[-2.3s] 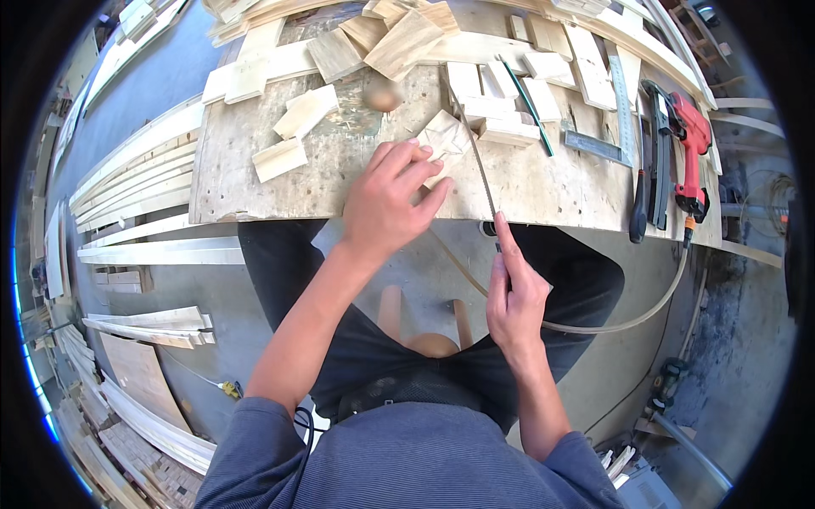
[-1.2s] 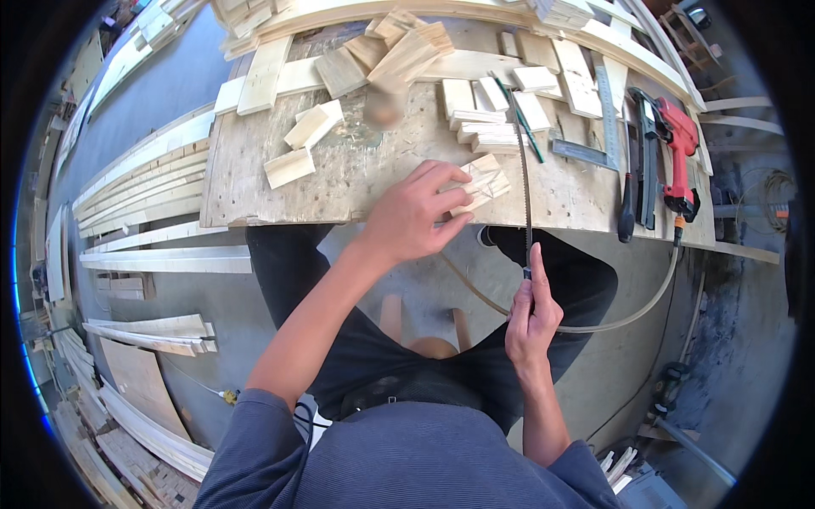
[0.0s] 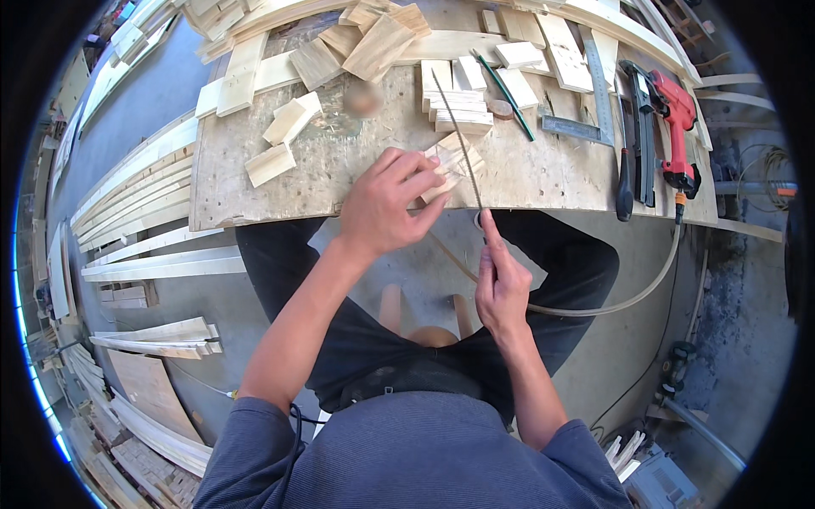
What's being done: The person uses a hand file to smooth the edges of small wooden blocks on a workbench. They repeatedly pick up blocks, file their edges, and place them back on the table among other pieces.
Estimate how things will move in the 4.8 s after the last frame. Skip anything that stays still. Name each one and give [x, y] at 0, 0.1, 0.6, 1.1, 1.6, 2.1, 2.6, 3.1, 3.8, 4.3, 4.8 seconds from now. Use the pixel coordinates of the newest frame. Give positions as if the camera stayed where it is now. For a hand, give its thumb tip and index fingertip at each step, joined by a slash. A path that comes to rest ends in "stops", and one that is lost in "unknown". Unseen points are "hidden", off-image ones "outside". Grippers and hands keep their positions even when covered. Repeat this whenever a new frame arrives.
narrow hand saw with black handle: [472, 176] [479, 188] [531, 225] [508, 188] [512, 186] [510, 192] [511, 183] [515, 171] [518, 160] stops
wooden block with pencilled star: [450, 163] [449, 163] [496, 173] [499, 175] stops
left hand: [440, 196]/[438, 185] [440, 196]/[438, 184] [479, 204]/[482, 191] [484, 200]/[489, 189] [490, 200]/[494, 191] [487, 199]/[493, 192] [492, 196]/[495, 190] stops
right hand: [483, 253]/[484, 209] [491, 259]/[495, 216] [527, 292]/[544, 254] [503, 261]/[520, 213] [506, 254]/[521, 203] [506, 266]/[520, 215] [506, 256]/[522, 206] [511, 237]/[525, 189] [515, 223]/[526, 176] stops

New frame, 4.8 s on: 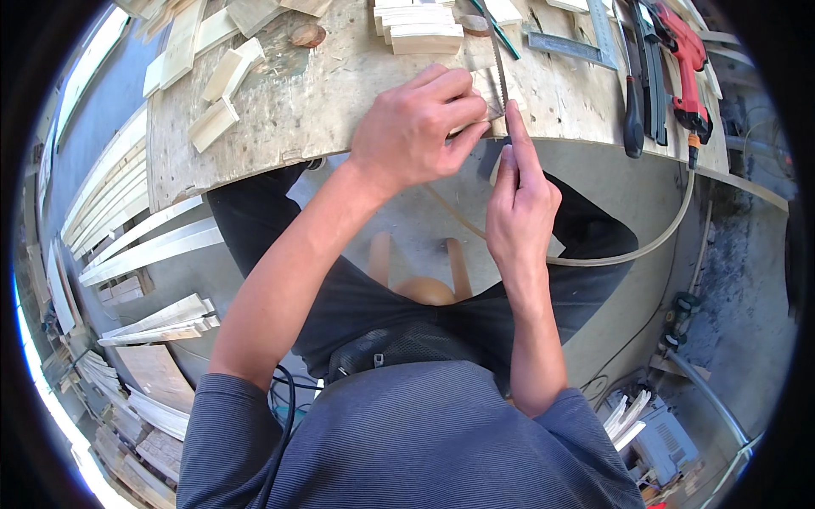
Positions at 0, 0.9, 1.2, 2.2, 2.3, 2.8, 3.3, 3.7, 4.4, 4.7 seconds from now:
narrow hand saw with black handle: [503, 84] [513, 143] [510, 133] [509, 139] [512, 141] [510, 145] [510, 144] [508, 141] [507, 139] [513, 136]
wooden block with pencilled star: [485, 97] [491, 93] [490, 89] [489, 86] [492, 88] [490, 89] [489, 89] [487, 85] [483, 83] [476, 82]
left hand: [478, 124]/[474, 117] [477, 124]/[474, 115] [476, 123]/[471, 114] [479, 115]/[469, 112] [480, 116]/[471, 113] [479, 117]/[470, 114] [478, 115]/[470, 110] [474, 117]/[468, 109] [472, 111]/[463, 104] [469, 112]/[463, 104]
right hand: [508, 153]/[512, 103] [521, 242]/[526, 191] [519, 231]/[524, 179] [517, 236]/[522, 188] [517, 237]/[522, 189] [517, 241]/[523, 193] [517, 250]/[525, 195] [518, 246]/[525, 192] [520, 239]/[525, 190] [518, 238]/[528, 184]

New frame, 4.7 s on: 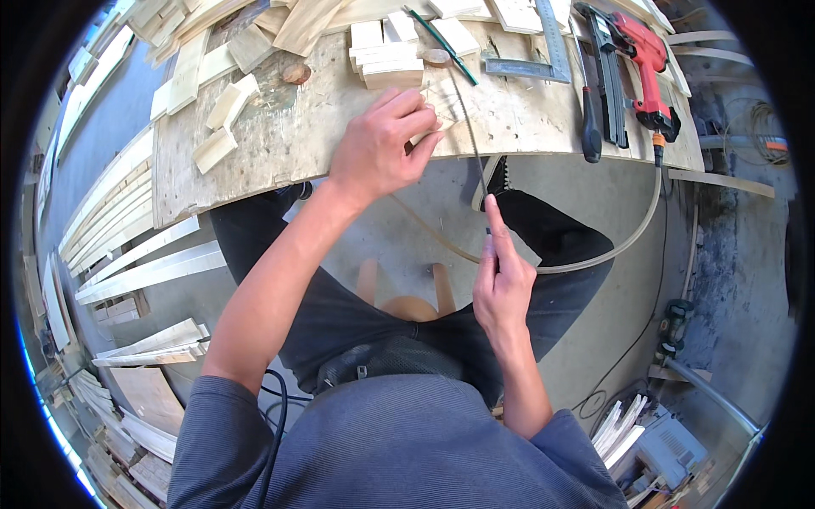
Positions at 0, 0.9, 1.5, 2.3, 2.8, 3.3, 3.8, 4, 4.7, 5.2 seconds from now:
narrow hand saw with black handle: [478, 155] [483, 151] [492, 133] [387, 142] [397, 147] [407, 157] [409, 159] [410, 160] [415, 158] [395, 135]
wooden block with pencilled star: [441, 109] [442, 110] [410, 126] [356, 127] [360, 126] [358, 127] [361, 126] [356, 122] [354, 121] [347, 115]
left hand: [436, 137]/[430, 130] [439, 141]/[435, 132] [398, 141]/[395, 125] [373, 170]/[361, 146] [374, 167]/[368, 146] [374, 162]/[358, 152] [370, 164]/[360, 152] [368, 159]/[358, 147] [369, 153]/[353, 150] [365, 144]/[349, 143]
right hand: [489, 249]/[493, 197] [491, 238]/[499, 189] [499, 225]/[506, 184] [417, 212]/[404, 162] [429, 233]/[413, 173] [438, 242]/[422, 190] [442, 256]/[425, 195] [443, 258]/[428, 199] [453, 252]/[436, 197] [437, 216]/[416, 160]

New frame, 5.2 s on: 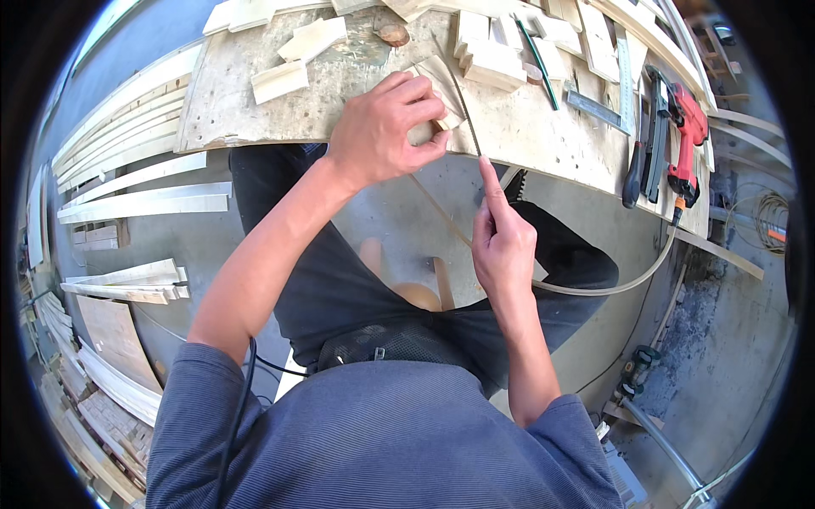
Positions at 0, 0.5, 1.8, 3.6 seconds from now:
narrow hand saw with black handle: [471, 130] [471, 130] [483, 152] [469, 144]
right hand: [485, 217]/[487, 160] [486, 215]/[486, 159] [500, 241]/[498, 190] [484, 221]/[483, 171]

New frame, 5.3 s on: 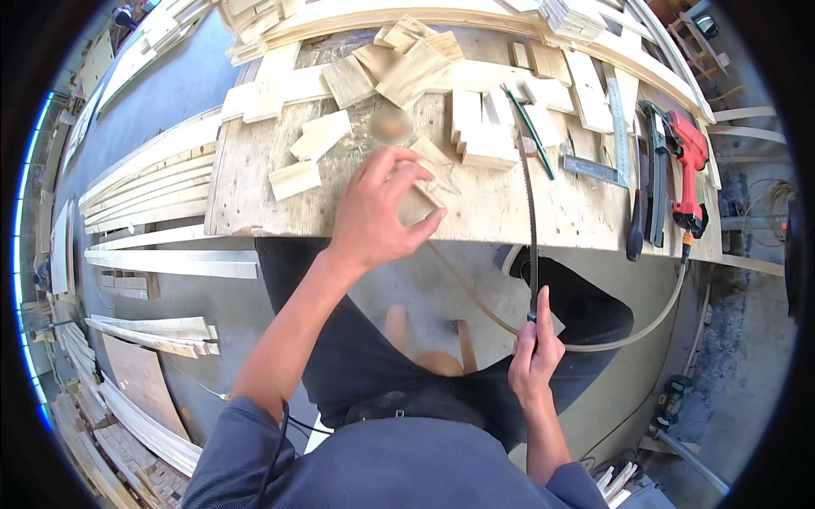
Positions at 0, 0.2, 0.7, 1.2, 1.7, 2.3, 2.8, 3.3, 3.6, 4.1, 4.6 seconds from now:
narrow hand saw with black handle: [534, 235] [527, 233] [466, 233] [462, 219] [456, 219] [468, 239] [466, 236] [462, 237] [474, 250] [466, 238] [452, 220]
wooden block with pencilled star: [430, 176] [435, 178] [450, 200] [453, 198] [450, 198] [451, 197] [445, 189] [444, 189] [445, 190] [443, 188] [437, 178]
left hand: [441, 215]/[426, 184] [446, 218]/[422, 168] [431, 242]/[424, 226] [437, 234]/[428, 229] [439, 234]/[428, 228] [441, 234]/[437, 227] [436, 229]/[434, 225] [432, 229]/[434, 225] [439, 226]/[429, 223] [435, 228]/[427, 224] [431, 217]/[426, 216]
right hand: [526, 328]/[540, 288] [524, 323]/[534, 282] [487, 314]/[485, 270] [487, 300]/[479, 249] [488, 290]/[472, 243] [505, 325]/[490, 276] [503, 316]/[487, 266] [500, 314]/[482, 267] [506, 327]/[493, 280] [495, 315]/[483, 263] [487, 297]/[468, 247]

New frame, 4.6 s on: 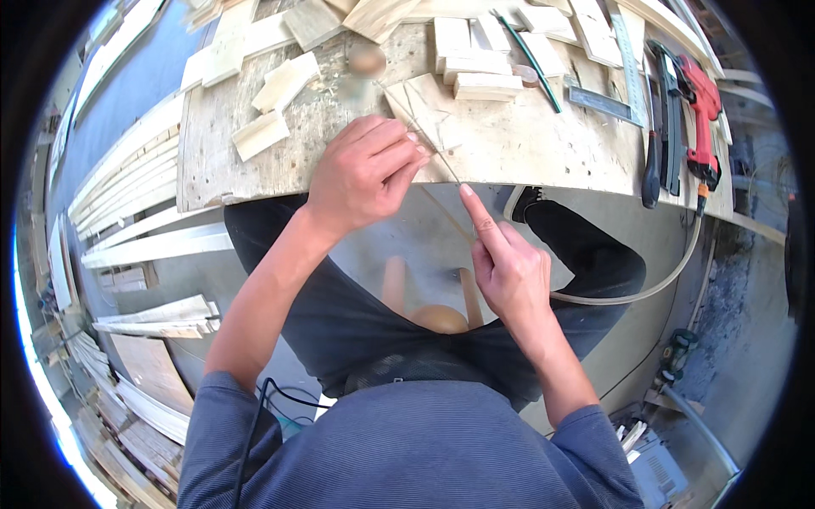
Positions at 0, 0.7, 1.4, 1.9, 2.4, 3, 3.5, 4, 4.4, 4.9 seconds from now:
narrow hand saw with black handle: [444, 162] [447, 177] [461, 191] [463, 197] [443, 168] [455, 179] [606, 192] [576, 175] [521, 176] [451, 156]
wooden block with pencilled star: [423, 115] [421, 114] [428, 116] [427, 114] [424, 109] [422, 104] [421, 107] [419, 145] [423, 153] [431, 142]
left hand: [419, 160]/[413, 158] [412, 159]/[408, 159] [411, 156]/[408, 156] [417, 157]/[412, 158] [413, 149]/[406, 149] [410, 147]/[404, 148] [418, 151]/[403, 123] [423, 195]/[396, 127] [411, 199]/[415, 140] [408, 182]/[394, 158]
right hand: [490, 246]/[465, 190] [485, 268]/[475, 208] [494, 279]/[486, 221] [488, 288]/[483, 233] [477, 257]/[466, 199] [490, 267]/[480, 215] [571, 298]/[601, 256] [551, 283]/[567, 241] [521, 278]/[533, 235] [481, 246]/[481, 195]

